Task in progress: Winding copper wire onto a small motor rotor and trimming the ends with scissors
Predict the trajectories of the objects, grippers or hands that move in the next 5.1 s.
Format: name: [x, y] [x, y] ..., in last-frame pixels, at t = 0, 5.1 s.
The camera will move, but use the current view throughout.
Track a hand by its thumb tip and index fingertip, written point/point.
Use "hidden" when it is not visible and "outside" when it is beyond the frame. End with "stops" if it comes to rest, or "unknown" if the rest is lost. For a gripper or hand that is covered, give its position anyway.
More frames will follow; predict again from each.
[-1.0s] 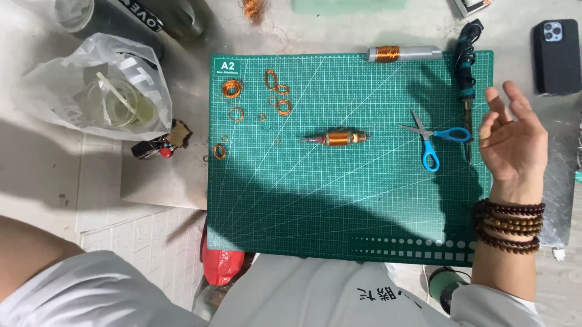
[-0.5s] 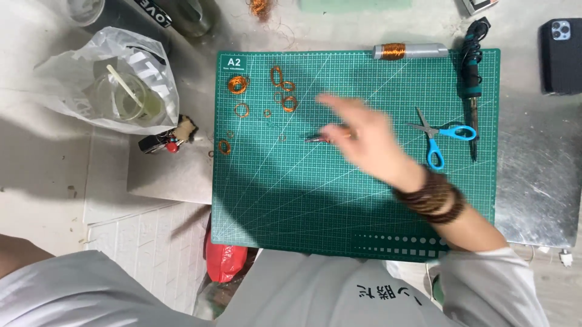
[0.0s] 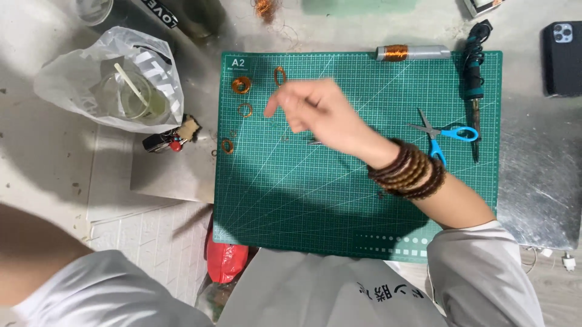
left hand: [8, 148]/[0, 136] [329, 131]/[330, 124]

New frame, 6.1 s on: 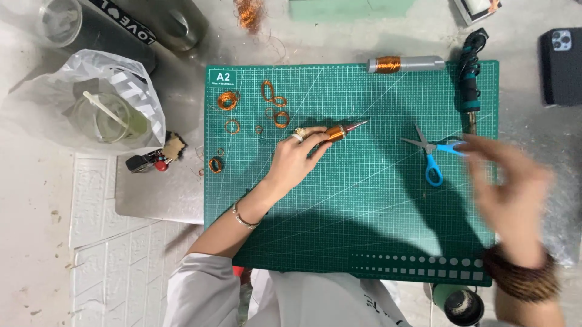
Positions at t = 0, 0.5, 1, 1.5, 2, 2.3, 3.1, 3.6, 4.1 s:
left hand: [329, 144]/[329, 135] [330, 145]/[329, 141] [328, 145]/[327, 139] [330, 145]/[328, 139] [330, 145]/[329, 138] [329, 145]/[328, 136] [330, 143]/[339, 127] [334, 146]/[336, 129] [334, 144]/[337, 124]
right hand: [475, 155]/[474, 143] [362, 136]/[364, 125] [365, 155]/[350, 161] [398, 125]/[393, 108] [398, 129]/[404, 125] [377, 174]/[389, 185] [366, 148]/[381, 164] [377, 140]/[387, 155] [375, 139]/[393, 160]

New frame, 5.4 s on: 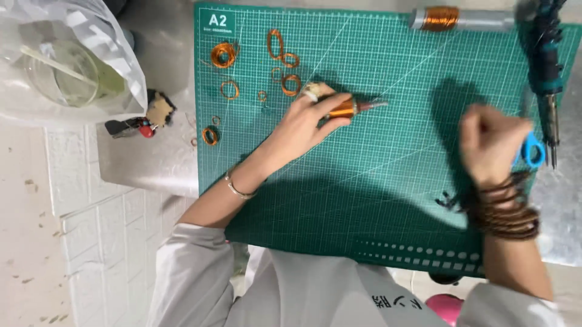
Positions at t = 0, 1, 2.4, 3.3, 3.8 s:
left hand: [346, 118]/[349, 91] [349, 121]/[352, 89] [295, 89]/[328, 45] [331, 111]/[353, 91] [332, 112]/[353, 96]
right hand: [481, 96]/[489, 132] [427, 117]/[430, 139] [426, 127]/[425, 89] [413, 126]/[409, 105] [380, 107]/[376, 94]

